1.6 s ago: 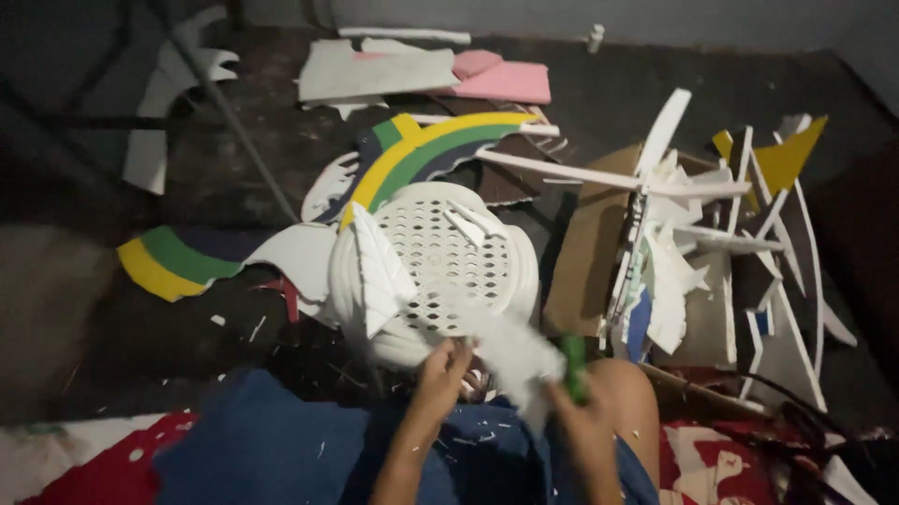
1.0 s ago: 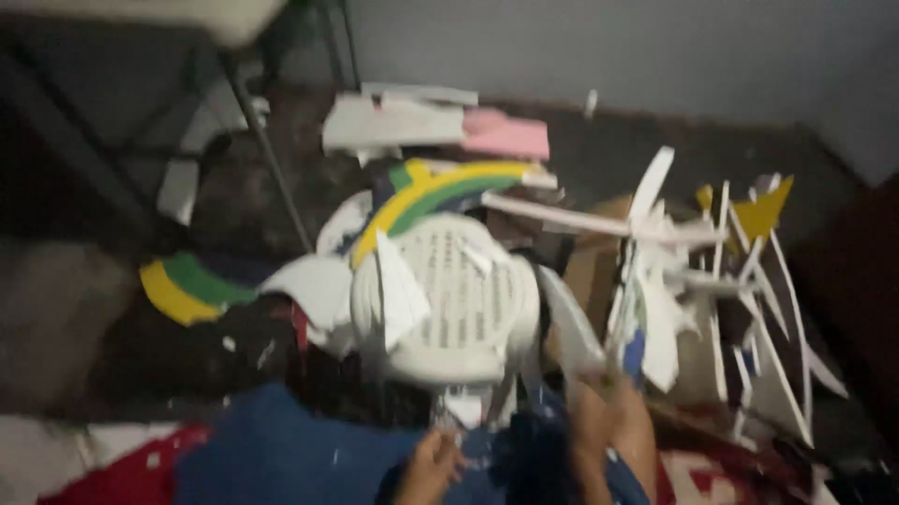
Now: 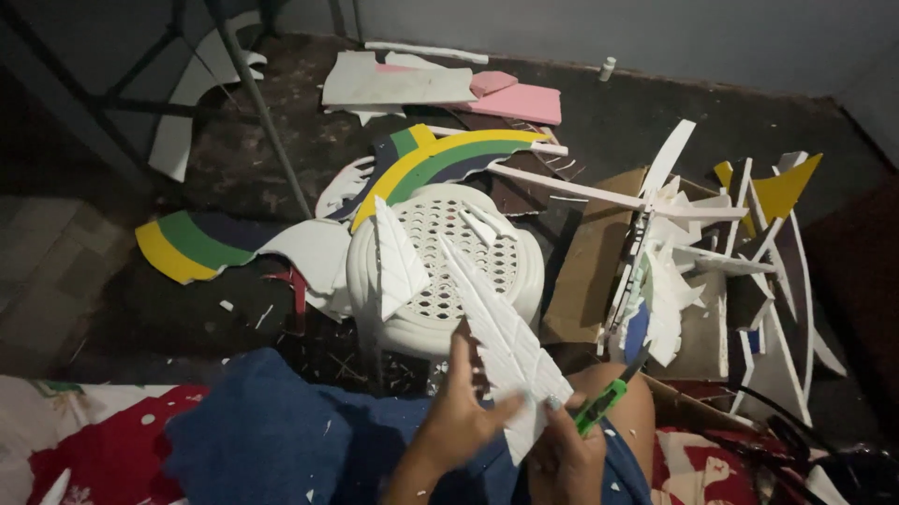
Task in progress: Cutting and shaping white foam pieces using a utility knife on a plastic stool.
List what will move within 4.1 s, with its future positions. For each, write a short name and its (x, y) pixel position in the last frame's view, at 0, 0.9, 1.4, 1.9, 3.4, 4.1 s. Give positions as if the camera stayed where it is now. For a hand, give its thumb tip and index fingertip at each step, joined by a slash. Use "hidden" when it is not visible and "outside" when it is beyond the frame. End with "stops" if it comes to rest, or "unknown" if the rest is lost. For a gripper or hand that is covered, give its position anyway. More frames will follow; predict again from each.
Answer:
green utility knife: (604, 401) (605, 425) (573, 448) (606, 402) (484, 343) (486, 351)
left hand: (518, 399)/(482, 317) (475, 380)/(483, 348) (474, 377)/(480, 364) (313, 315)/(255, 275) (466, 311)/(455, 325) (467, 315)/(457, 321)
right hand: (557, 408)/(565, 409) (547, 418)/(561, 417) (523, 434)/(531, 431) (557, 406)/(567, 406) (495, 407)/(489, 340) (497, 416)/(494, 351)

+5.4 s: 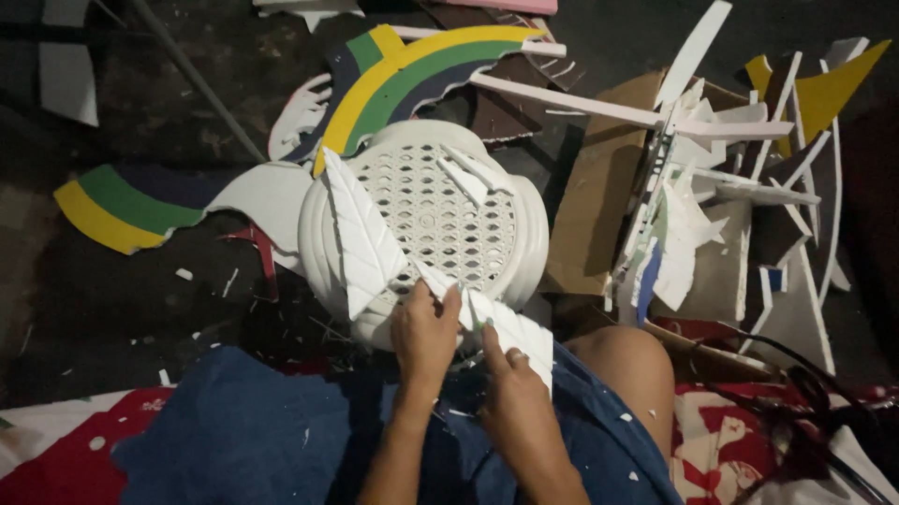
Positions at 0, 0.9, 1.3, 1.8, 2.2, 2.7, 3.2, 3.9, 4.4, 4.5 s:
long white foam leaf: (506, 331) (485, 324) (482, 320) (480, 319) (483, 320) (492, 323) (505, 347) (504, 352) (509, 315) (490, 306)
green utility knife: (480, 330) (507, 335) (489, 326) (482, 316) (483, 321) (480, 329) (593, 336) (574, 352) (551, 347) (532, 349)
left hand: (456, 292)/(443, 300) (450, 290)/(438, 301) (450, 289)/(437, 300) (450, 291)/(436, 302) (450, 291)/(435, 300) (450, 293)/(434, 303) (457, 294)/(446, 307) (466, 319)/(467, 309) (455, 356)/(441, 307) (473, 359)/(462, 307)
right hand: (501, 402)/(489, 329) (539, 409)/(520, 344) (514, 383)/(500, 327) (505, 359)/(494, 318) (511, 372)/(493, 324) (506, 386)/(491, 334) (582, 354)/(579, 349) (552, 375)/(549, 377) (527, 368)/(525, 368) (508, 375)/(502, 373)

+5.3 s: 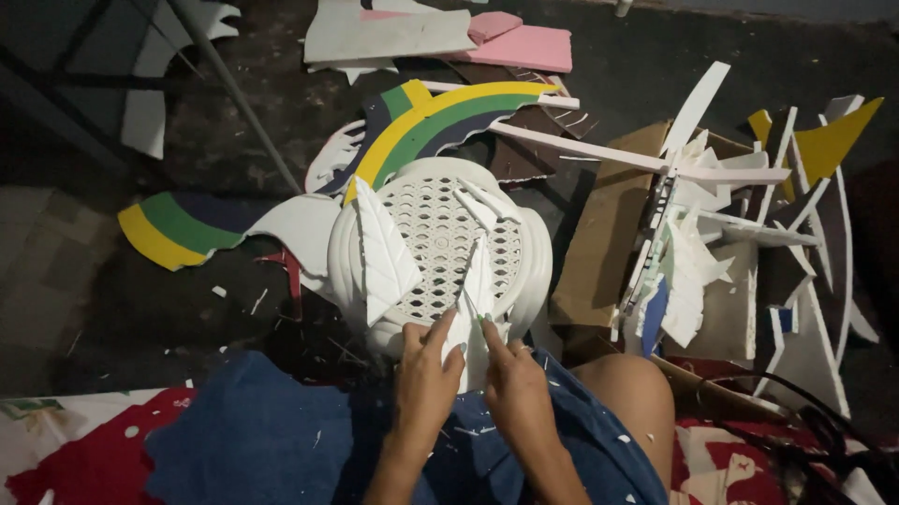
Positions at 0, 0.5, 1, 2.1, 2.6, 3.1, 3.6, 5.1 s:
long white foam leaf: (473, 314) (473, 309) (473, 308) (472, 328) stops
green utility knife: (482, 321) (477, 324) (472, 322) (502, 352) (489, 325) (483, 322) (478, 318) (482, 340)
right hand: (499, 378)/(486, 323) (489, 379)/(480, 328) (488, 376)/(480, 325) (526, 416)/(502, 358) (508, 364)/(498, 329) (511, 367)/(493, 320) (495, 348)/(482, 322) (504, 385)/(495, 345)

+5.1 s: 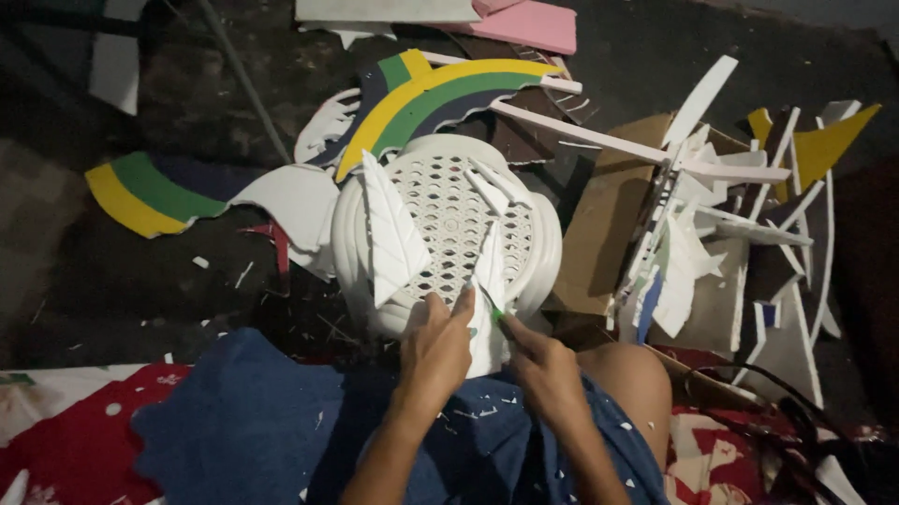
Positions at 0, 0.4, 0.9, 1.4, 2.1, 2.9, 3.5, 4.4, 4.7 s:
long white foam leaf: (486, 309) (486, 303) (488, 311) (490, 302) (492, 294) stops
green utility knife: (497, 316) (555, 310) (530, 341) (541, 340) (494, 322) (496, 322) (491, 317) (490, 323) (494, 329)
left hand: (458, 333)/(469, 289) (466, 332)/(472, 290) (455, 320)/(428, 323) (471, 330)/(467, 292) (470, 320)/(465, 290) stops
right hand: (519, 362)/(509, 321) (558, 352)/(562, 314) (510, 355)/(508, 356) (535, 370)/(539, 347) (504, 377)/(497, 325) (506, 381)/(500, 325) (506, 373)/(498, 319) (509, 384)/(497, 322) (515, 389)/(499, 331)

